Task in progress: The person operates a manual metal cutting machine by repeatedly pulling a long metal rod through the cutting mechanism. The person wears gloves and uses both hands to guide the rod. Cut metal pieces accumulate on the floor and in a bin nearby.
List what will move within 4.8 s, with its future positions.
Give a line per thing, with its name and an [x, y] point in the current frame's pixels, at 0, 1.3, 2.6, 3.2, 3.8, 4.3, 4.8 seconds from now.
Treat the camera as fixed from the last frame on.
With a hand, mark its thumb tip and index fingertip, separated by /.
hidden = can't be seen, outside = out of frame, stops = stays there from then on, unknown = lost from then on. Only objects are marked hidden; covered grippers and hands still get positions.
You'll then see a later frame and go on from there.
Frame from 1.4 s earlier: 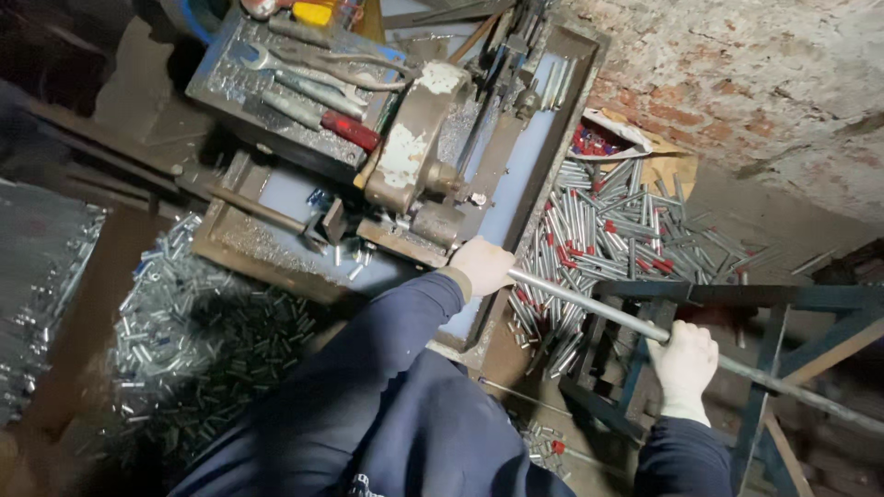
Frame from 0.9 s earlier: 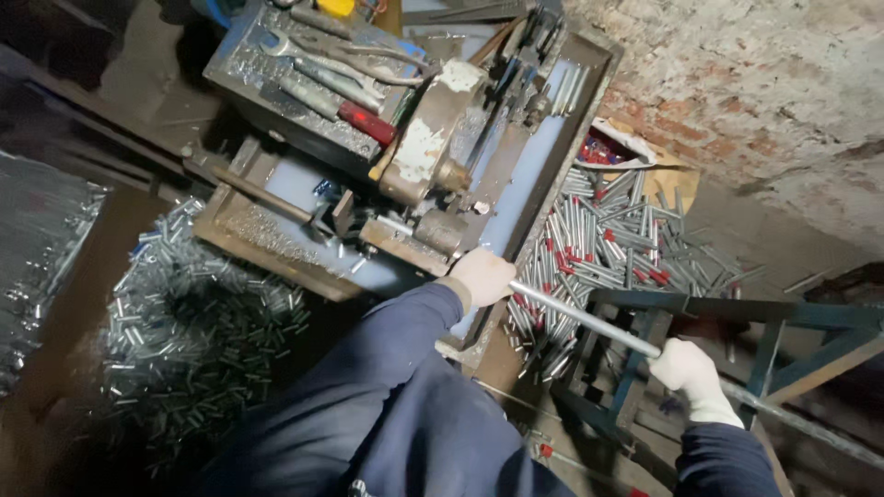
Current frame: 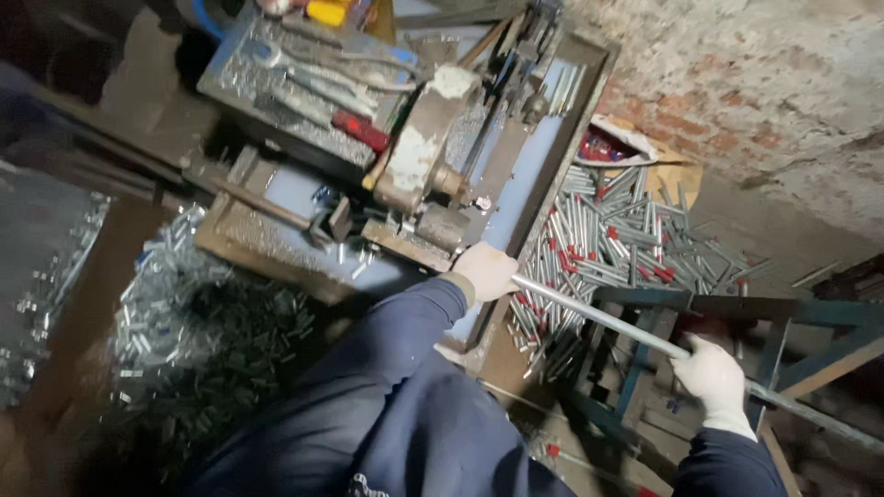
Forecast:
left hand: [520, 286]/[501, 279] [516, 297]/[502, 290] [510, 301]/[501, 287] [521, 290]/[511, 281] [517, 279]/[506, 274] [508, 292]/[501, 287] [514, 296]/[503, 287]
right hand: [674, 353]/[684, 336] [659, 361]/[672, 361] [635, 355]/[652, 357] [650, 348]/[665, 348] [675, 352]/[682, 338] [666, 368]/[679, 373] [664, 364]/[673, 367]

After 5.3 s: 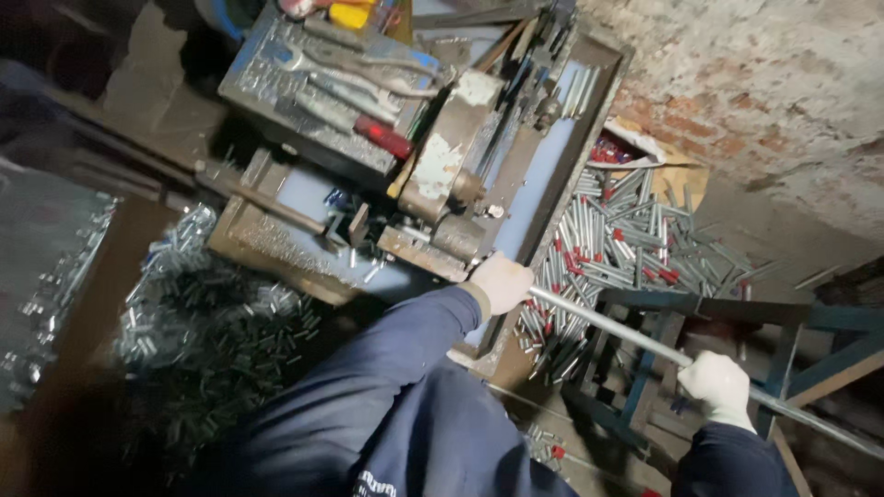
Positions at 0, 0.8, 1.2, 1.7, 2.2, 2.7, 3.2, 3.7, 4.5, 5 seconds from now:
left hand: [529, 296]/[519, 291] [535, 286]/[519, 277] [527, 303]/[517, 291] [539, 291]/[526, 281] [541, 284]/[526, 274] [527, 299]/[518, 293] [527, 295]/[517, 288] [531, 294]/[520, 287] [533, 287]/[520, 278] [526, 300]/[516, 296]
right hand: [682, 362]/[697, 372] [657, 348]/[687, 351] [658, 367]/[670, 369] [669, 354]/[687, 356] [672, 348]/[683, 336] [690, 378]/[705, 383] [680, 373]/[698, 380] [694, 370]/[704, 374] [660, 351]/[691, 355] [663, 367]/[682, 368]

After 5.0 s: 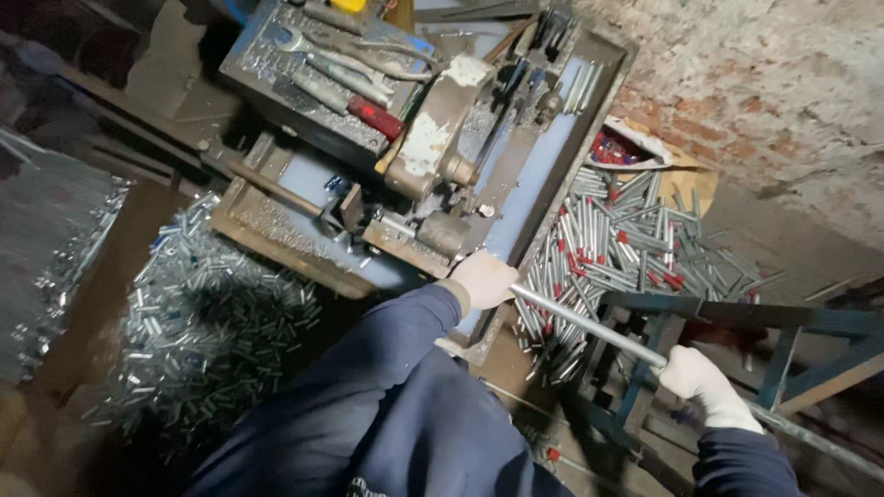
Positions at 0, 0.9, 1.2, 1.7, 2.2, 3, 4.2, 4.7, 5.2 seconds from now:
long metal rod: [635, 349] [637, 327] [636, 342] [634, 343] [638, 341] [634, 331] [643, 338] [642, 326] [638, 346]
left hand: [512, 292]/[503, 288] [524, 277]/[511, 270] [516, 285]/[503, 278] [513, 287]/[505, 275] [517, 285]/[508, 276] [524, 281]/[513, 273] [525, 286]/[516, 277] [529, 274]/[514, 263] [517, 288]/[507, 278]
right hand: [652, 367]/[671, 370] [662, 350]/[674, 332] [693, 369]/[697, 377] [664, 360]/[670, 369] [666, 362]/[679, 372] [672, 356]/[685, 358] [659, 357]/[676, 359] [660, 348]/[670, 337] [677, 375]/[685, 377]

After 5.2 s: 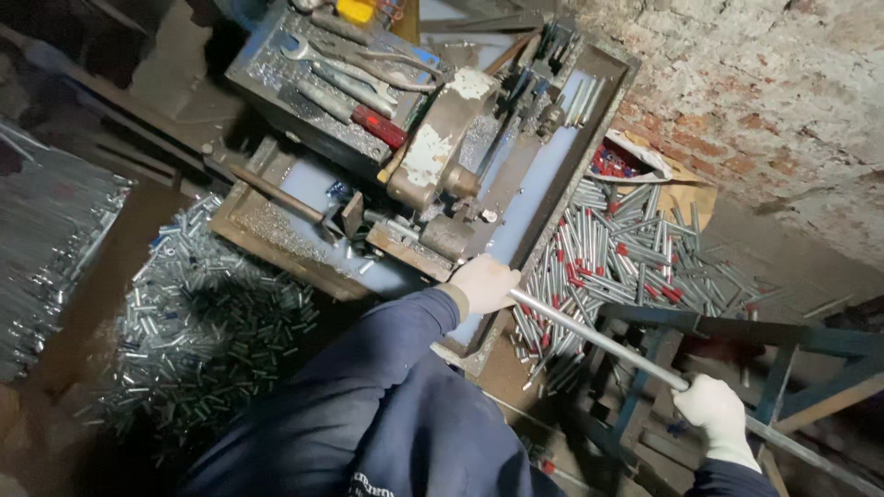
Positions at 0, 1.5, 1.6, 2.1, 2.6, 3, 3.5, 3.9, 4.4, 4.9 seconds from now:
long metal rod: [635, 359] [630, 338] [631, 338] [636, 360] [639, 345] [638, 339] [635, 358] stops
right hand: [674, 388]/[682, 391] [680, 368]/[685, 353] [663, 366]/[687, 362] [654, 380]/[670, 391] [671, 372]/[681, 374] [666, 362]/[674, 356] [678, 385]/[690, 391] [670, 386]/[683, 391] [670, 384]/[678, 387] [684, 388]/[696, 387]

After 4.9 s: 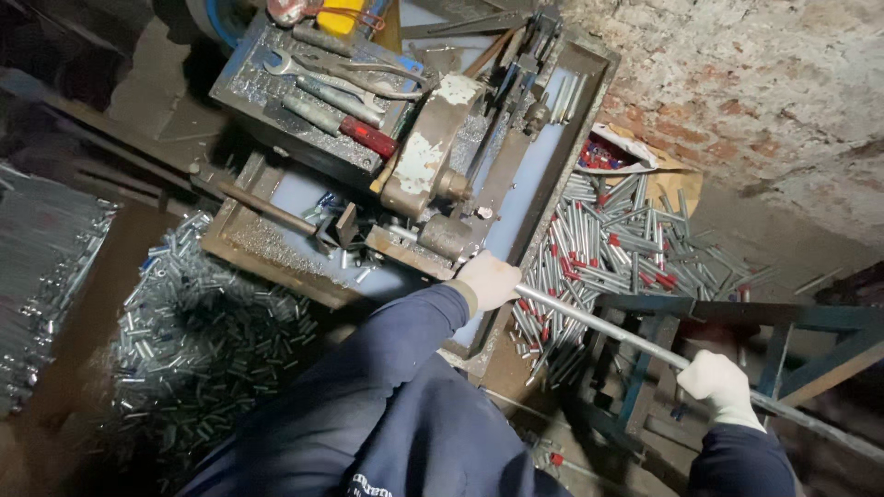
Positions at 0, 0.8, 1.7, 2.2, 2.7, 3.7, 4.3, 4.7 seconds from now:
right hand: [686, 374]/[697, 372] [674, 356]/[687, 343] [666, 362]/[674, 363] [665, 353]/[675, 351] [695, 383]/[700, 374] [669, 369]/[687, 377] [686, 374]/[698, 372] [658, 354]/[686, 357]

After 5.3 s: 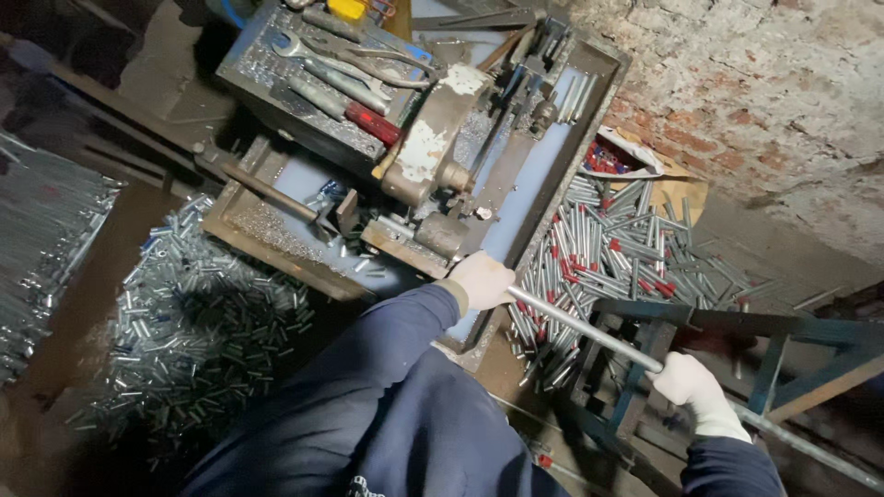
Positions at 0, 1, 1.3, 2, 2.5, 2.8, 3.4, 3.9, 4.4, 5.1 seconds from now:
long metal rod: [633, 355] [630, 340] [628, 354] [631, 349] [630, 341] [626, 337] [628, 354] [635, 343] [630, 333] [625, 348]
right hand: [647, 374]/[666, 380] [684, 371]/[702, 358] [665, 380]/[685, 387] [658, 375]/[673, 378] [675, 379]/[683, 381] [667, 366]/[686, 370] [639, 369]/[656, 373] [656, 366]/[671, 367] [653, 356]/[661, 353] [654, 370]/[658, 371]

